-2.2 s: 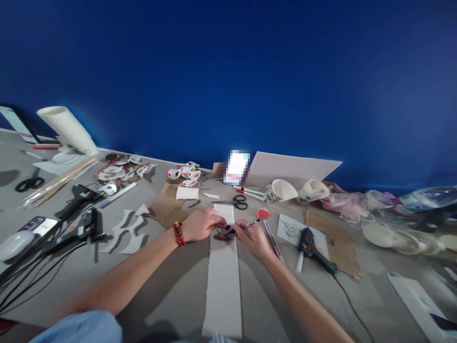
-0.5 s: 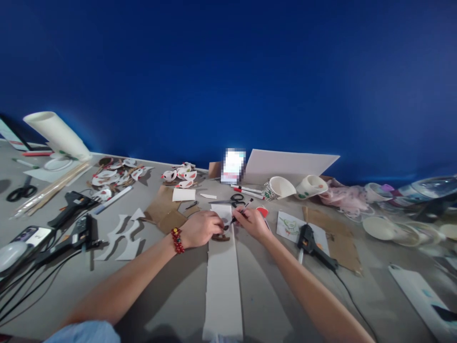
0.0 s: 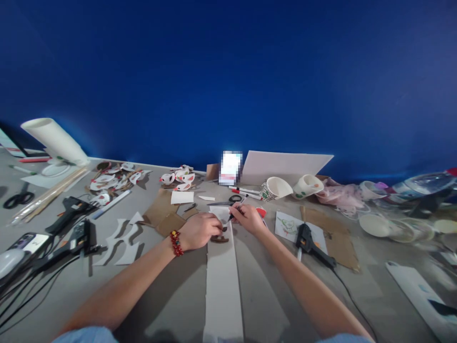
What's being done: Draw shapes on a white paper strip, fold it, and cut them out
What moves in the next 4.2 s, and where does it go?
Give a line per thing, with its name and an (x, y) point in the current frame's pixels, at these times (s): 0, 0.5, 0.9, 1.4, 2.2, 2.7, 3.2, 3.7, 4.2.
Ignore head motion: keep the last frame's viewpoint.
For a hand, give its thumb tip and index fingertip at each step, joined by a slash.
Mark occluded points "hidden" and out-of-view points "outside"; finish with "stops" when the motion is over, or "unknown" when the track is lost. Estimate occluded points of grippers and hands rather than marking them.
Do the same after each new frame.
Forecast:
black-tipped pen: (236, 210) (250, 227) (246, 237) (246, 237) (246, 238) (246, 238) (247, 238) (247, 238) (253, 234)
small decorated cardboard template: (220, 232) (220, 233) (221, 233) (222, 248) stops
left hand: (216, 231)/(222, 239) (217, 232)/(222, 236) (216, 230)/(221, 235) (216, 246)/(224, 245) (223, 300)/(230, 262) (227, 309)/(229, 261) stops
right hand: (230, 208)/(232, 217) (241, 225)/(235, 216) (240, 233)/(231, 224) (241, 233)/(232, 228) (241, 234)/(232, 229) (241, 234)/(232, 228) (241, 234)/(232, 228) (241, 234)/(232, 228) (240, 228)/(233, 221)

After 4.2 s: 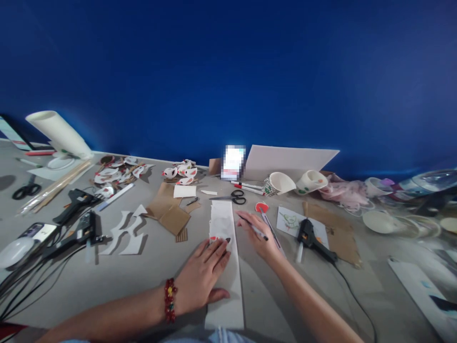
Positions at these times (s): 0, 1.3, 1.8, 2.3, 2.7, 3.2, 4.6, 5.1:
black-tipped pen: (255, 228) (217, 220) (223, 217) (233, 221) (240, 222) (240, 219) (230, 254) (227, 256)
left hand: (227, 295)/(230, 254) (230, 294)/(230, 253) (231, 293)/(229, 252) (231, 293)/(229, 253) (231, 292)/(230, 253) (231, 292)/(230, 252) (212, 233)/(230, 215) (214, 232)/(230, 215)
right hand: (242, 222)/(235, 214) (212, 223)/(221, 233) (218, 220)/(227, 234) (226, 222)/(233, 236) (232, 223)/(238, 236) (233, 221)/(242, 235) (220, 248)/(218, 252) (219, 250)/(218, 257)

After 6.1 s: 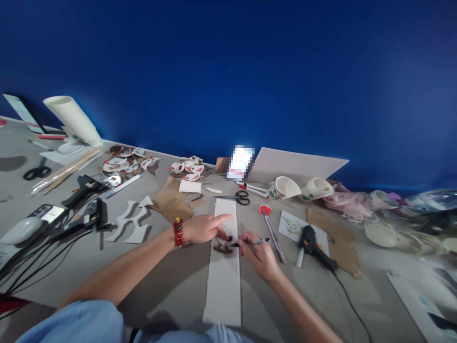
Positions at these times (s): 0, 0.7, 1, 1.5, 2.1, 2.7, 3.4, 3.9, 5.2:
black-tipped pen: (250, 243) (249, 243) (249, 237) (250, 227) (250, 219) (249, 246) (247, 247) (249, 264) (247, 260)
small decorated cardboard template: (224, 245) (225, 243) (225, 244) (224, 244) (224, 243) (226, 243) (226, 244) (226, 262) (226, 263)
left hand: (216, 231)/(235, 217) (215, 231)/(234, 219) (215, 231)/(233, 219) (215, 231)/(234, 219) (216, 230)/(235, 220) (218, 236)/(236, 228) (222, 241)/(234, 232) (217, 259)/(224, 251) (218, 260)/(224, 257)
right hand: (241, 240)/(242, 252) (238, 241)/(238, 251) (240, 236)/(240, 245) (241, 226)/(242, 237) (241, 218)/(244, 233) (242, 243)/(233, 235) (240, 243)/(231, 237) (241, 257)/(232, 252) (240, 258)/(235, 248)

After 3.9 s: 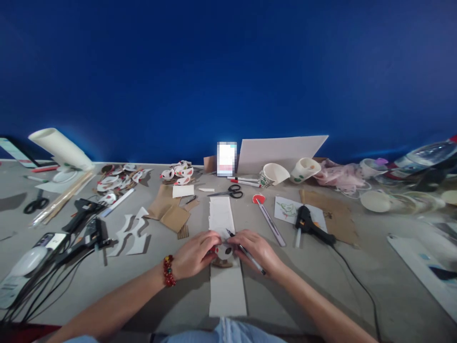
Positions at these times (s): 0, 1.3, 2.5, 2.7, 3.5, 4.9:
black-tipped pen: (246, 253) (245, 250) (227, 230) (226, 229) (221, 229) (244, 228)
left hand: (215, 254)/(222, 245) (217, 255)/(223, 251) (229, 286)/(229, 260) (230, 291)/(228, 260) (230, 289)/(228, 260) (227, 281)/(227, 261)
right hand: (238, 248)/(229, 245) (238, 249)/(232, 240) (220, 234)/(220, 239) (218, 234)/(219, 239) (217, 235)/(218, 240) (236, 229)/(240, 237)

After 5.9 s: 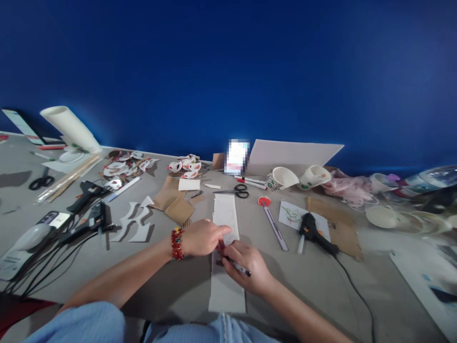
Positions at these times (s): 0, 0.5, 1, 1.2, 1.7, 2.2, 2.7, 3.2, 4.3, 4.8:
black-tipped pen: (236, 265) (229, 277) (237, 270) (250, 257) (253, 256) (253, 256) (252, 243) (251, 232) (243, 243) (244, 229)
long white paper strip: (226, 249) (226, 249) (226, 249) (226, 249) (226, 249) (226, 249) (226, 249) (226, 249) (229, 240) (229, 233)
small decorated cardboard template: (223, 254) (223, 253) (223, 254) (225, 255) (227, 255) (227, 255) (227, 255) (227, 255) (229, 248) (230, 240)
left hand: (216, 237)/(231, 235) (216, 239)/(232, 238) (217, 241)/(231, 242) (220, 245)/(229, 246) (222, 254)/(225, 258) (222, 255)/(224, 259) (221, 255)/(227, 257) (218, 255)/(227, 257) (219, 247)/(230, 248) (222, 238)/(229, 238)
right hand: (227, 259)/(225, 262) (222, 263)/(225, 272) (229, 263)/(227, 270) (237, 254)/(237, 261) (242, 253)/(241, 260) (242, 255)/(242, 262) (244, 244)/(246, 253) (242, 233)/(246, 242) (240, 238)/(230, 229) (242, 227)/(231, 217)

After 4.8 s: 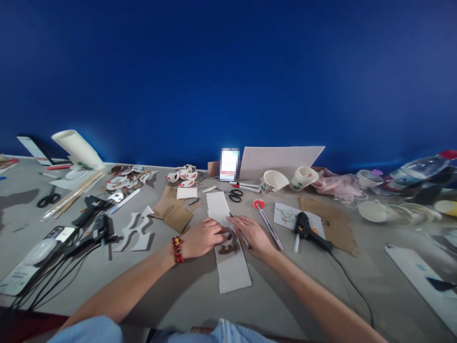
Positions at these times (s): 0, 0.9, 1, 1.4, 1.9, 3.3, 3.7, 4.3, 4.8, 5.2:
black-tipped pen: (240, 232) (244, 246) (243, 246) (242, 246) (242, 247) (242, 248) (251, 245) (229, 234) (225, 235) (221, 233)
small decorated cardboard template: (227, 243) (231, 258) (231, 258) (231, 258) (232, 259) (233, 259) (232, 257) (227, 257) stops
left hand: (220, 241)/(226, 241) (223, 256)/(227, 256) (222, 257)/(227, 257) (221, 258)/(227, 257) (221, 257)/(227, 258) (234, 295)/(239, 267) (239, 295)/(239, 266) (237, 285)/(239, 267) stops
right hand: (238, 230)/(228, 220) (240, 245)/(231, 232) (238, 248)/(231, 232) (238, 250)/(230, 232) (238, 251)/(230, 233) (238, 252)/(231, 235) (242, 244)/(232, 235) (223, 238)/(226, 244) (221, 238)/(224, 245) (218, 238)/(222, 245)

